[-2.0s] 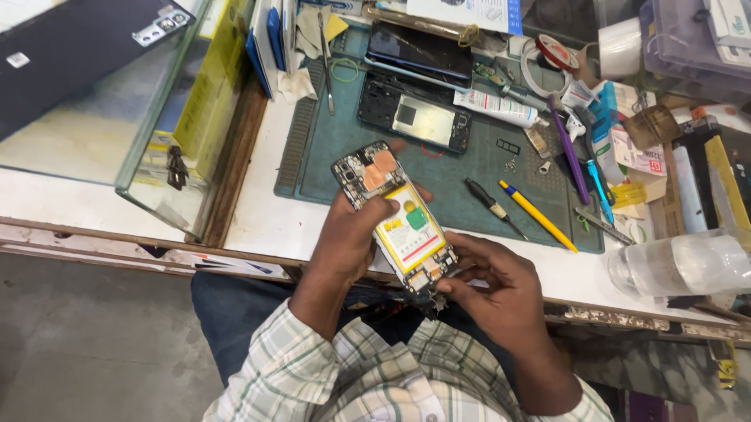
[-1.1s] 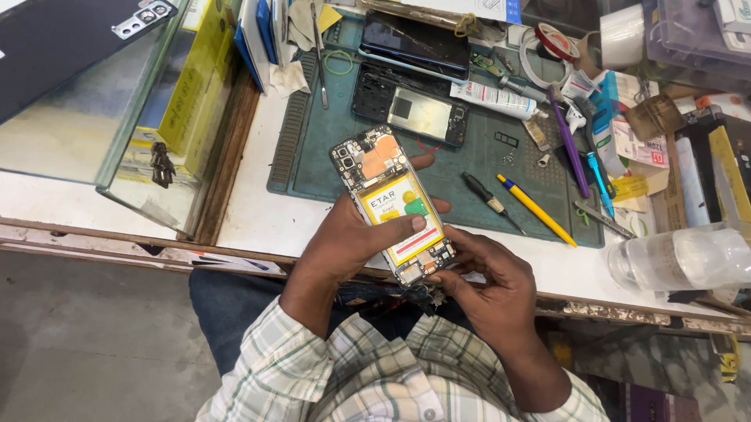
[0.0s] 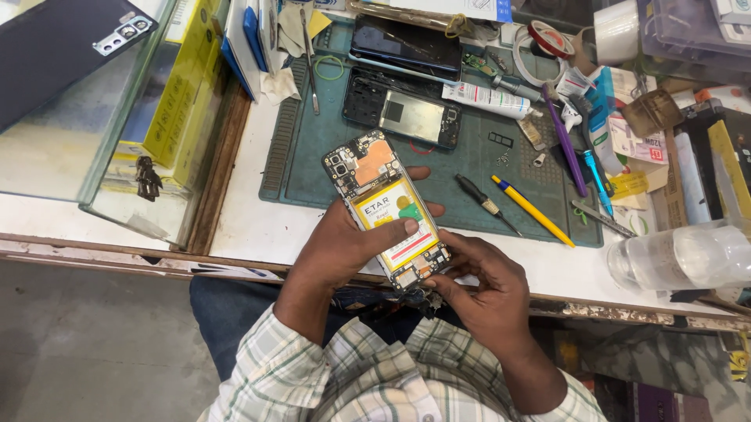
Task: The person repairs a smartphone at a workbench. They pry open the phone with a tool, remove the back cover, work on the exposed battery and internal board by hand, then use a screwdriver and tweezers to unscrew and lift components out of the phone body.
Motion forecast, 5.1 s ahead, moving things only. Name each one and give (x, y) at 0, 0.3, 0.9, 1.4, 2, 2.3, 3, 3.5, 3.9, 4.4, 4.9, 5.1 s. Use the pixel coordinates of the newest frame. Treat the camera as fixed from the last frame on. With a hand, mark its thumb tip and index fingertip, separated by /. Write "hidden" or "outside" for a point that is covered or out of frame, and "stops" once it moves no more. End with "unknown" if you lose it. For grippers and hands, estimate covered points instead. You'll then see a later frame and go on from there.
opened smartphone with exposed yellow-edged battery: (386, 211) (387, 212) (383, 216) (386, 216) (379, 210) (380, 208) (386, 203) (373, 189) stops
left hand: (416, 227)/(419, 172) (415, 225)/(418, 170) (417, 237)/(420, 180) (418, 235)/(421, 179) (407, 217)/(408, 166) (409, 217)/(411, 167) (407, 204)/(413, 166) (384, 183)/(405, 151) (385, 183)/(407, 151) (389, 186)/(410, 158) (382, 178)/(409, 165) (382, 175)/(405, 166)
right hand: (430, 281)/(443, 231) (429, 279)/(442, 229) (435, 267)/(429, 248) (436, 265)/(431, 244) (428, 274)/(427, 229) (428, 272)/(428, 228) (432, 261)/(427, 232) (404, 239)/(412, 222) (402, 243)/(411, 226) (405, 246)/(420, 230) (413, 244)/(407, 237) (411, 240)/(406, 236)

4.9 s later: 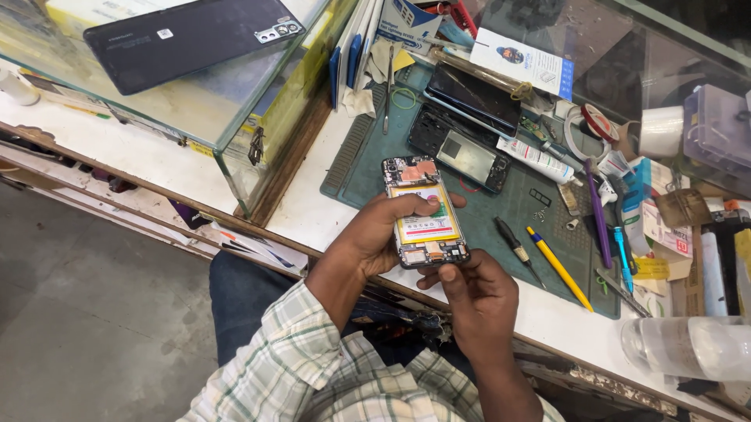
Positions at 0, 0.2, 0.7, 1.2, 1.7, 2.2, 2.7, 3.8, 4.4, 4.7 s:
opened smartphone with exposed yellow-edged battery: (424, 210) (423, 210) (425, 210) (424, 213) (424, 216) (424, 218) (420, 214) (423, 217) (422, 218) (416, 223)
left hand: (432, 204)/(456, 199) (432, 201)/(452, 199) (434, 204)/(452, 199) (436, 206)/(453, 199) (442, 217)/(454, 202) (442, 222)/(455, 205) (442, 222)/(454, 204) (447, 228)/(459, 204) (444, 228)/(457, 206) (439, 243)/(440, 219)
right hand: (447, 270)/(441, 264) (446, 266)/(440, 262) (449, 263)/(442, 262) (453, 268)/(440, 261) (451, 273)/(443, 264) (462, 275)/(445, 269) (461, 273)/(443, 268) (460, 277)/(444, 269) (458, 277)/(443, 269) (463, 288)/(460, 284)

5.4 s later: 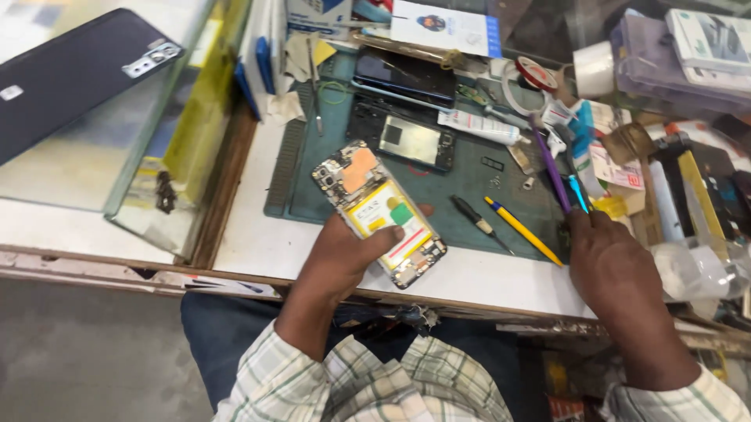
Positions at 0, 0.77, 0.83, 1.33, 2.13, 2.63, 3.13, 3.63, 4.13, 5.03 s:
opened smartphone with exposed yellow-edged battery: (379, 215) (368, 214) (367, 213) (384, 199) (400, 209) (407, 220) (407, 222) (414, 227) (417, 231) (424, 230)
metal tweezers: (566, 236) (543, 232) (536, 230) (519, 226) (490, 262) (480, 270) (480, 274) (480, 279) (481, 274) (483, 262)
left hand: (394, 237)/(402, 198) (384, 234)/(387, 198) (385, 231)/(388, 195) (393, 211)/(387, 183) (404, 241)/(379, 159) (401, 248)/(389, 166) (401, 250)/(393, 169) (403, 253)/(398, 171) (397, 276)/(404, 174) (405, 288)/(414, 179)
right hand: (583, 236)/(579, 218) (542, 236)/(557, 215) (528, 239)/(538, 223) (513, 228)/(511, 220) (469, 267)/(483, 255) (457, 277)/(471, 264) (458, 280)/(470, 268) (459, 282)/(470, 271) (460, 279)/(474, 269) (468, 265)/(476, 257)

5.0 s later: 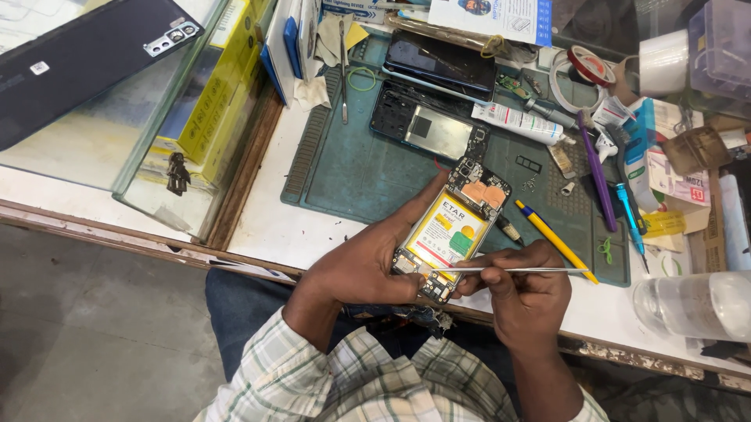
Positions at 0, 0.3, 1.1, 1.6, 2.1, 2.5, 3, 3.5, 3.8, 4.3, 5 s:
metal tweezers: (512, 270) (513, 266) (477, 287) (495, 276) (502, 267) (496, 267) (493, 266) (491, 268) (491, 269) (492, 269) (485, 276)
left hand: (425, 288)/(445, 174) (426, 288)/(443, 172) (426, 289)/(440, 166) (427, 288)/(444, 164) (427, 288)/(443, 167) (410, 285)/(441, 167) (413, 274)/(437, 168) (418, 281)/(441, 167) (409, 284)/(440, 169) stops
right hand: (495, 271)/(505, 263) (498, 267)/(505, 261) (453, 280)/(450, 259) (453, 269)/(454, 263) (454, 262)/(454, 259) (446, 267)/(445, 260) (445, 267)/(445, 260) (446, 269)/(446, 262) (446, 270)/(444, 263) (447, 269)/(446, 262) (444, 277)/(441, 267)

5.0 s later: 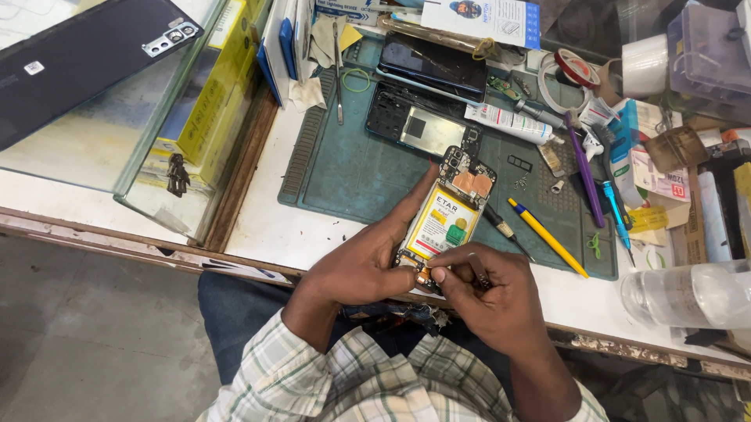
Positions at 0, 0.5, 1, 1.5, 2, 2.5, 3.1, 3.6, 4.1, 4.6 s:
opened smartphone with exposed yellow-edged battery: (445, 218) (444, 216) (439, 210) (435, 206) (433, 194) (421, 180) (427, 184) (430, 187) (423, 188) (420, 195)
metal tweezers: (479, 273) (476, 290) (484, 281) (491, 273) (494, 267) (470, 239) (468, 244) (470, 242) (471, 242) (462, 247)
left hand: (403, 282)/(431, 167) (408, 280)/(429, 163) (414, 254)/(422, 162) (412, 257)/(412, 155) (417, 250)/(391, 141) (420, 226)/(374, 140) (423, 233)/(389, 147) (422, 233)/(398, 152) (418, 234)/(410, 168) (415, 224)/(418, 186)
right hand: (439, 275)/(436, 265) (436, 280)/(435, 266) (431, 292)/(430, 261) (429, 281)/(464, 225) (432, 271)/(470, 226) (420, 240)/(422, 236) (424, 245)/(420, 241) (426, 245)/(422, 241) (423, 251)/(417, 243) (418, 257)/(417, 242)

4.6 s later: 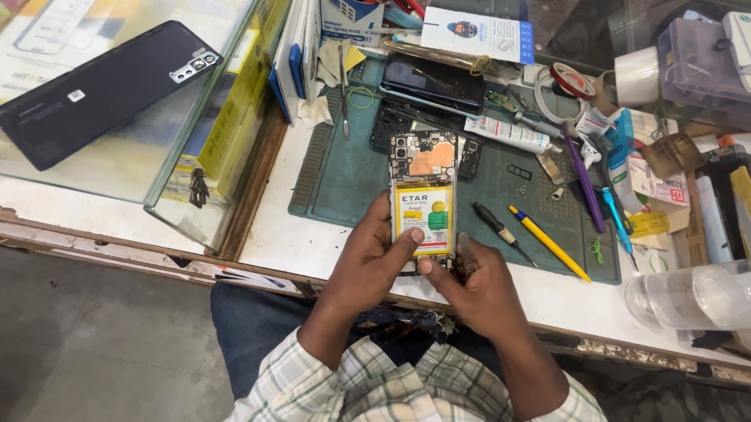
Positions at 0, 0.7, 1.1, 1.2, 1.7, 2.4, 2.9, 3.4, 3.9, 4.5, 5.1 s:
opened smartphone with exposed yellow-edged battery: (424, 205) (419, 207) (414, 210) (413, 211) (411, 213) (403, 217) (402, 214) (405, 216) (404, 215) (394, 222) (397, 227)
metal tweezers: (466, 256) (460, 257) (459, 261) (459, 260) (456, 265) (439, 255) (452, 244) (452, 239) (533, 209) (580, 218) (592, 233)
left hand: (419, 233)/(421, 197) (418, 231)/(421, 199) (407, 211)/(418, 199) (403, 207)/(417, 199) (404, 204)/(416, 198) (395, 201)/(409, 194) (393, 198)/(407, 191) (395, 200)/(408, 193) (411, 208)/(410, 191) (399, 213)/(403, 188) (401, 225)/(407, 196)
right hand: (423, 265)/(422, 252) (421, 267)/(420, 253) (418, 269)/(417, 256) (417, 269)/(417, 257) (415, 277)/(420, 266) (443, 262)/(445, 278) (460, 251)/(445, 266) (450, 251)/(446, 262) (533, 226)/(531, 211) (579, 230)/(579, 205) (461, 232)/(472, 211)

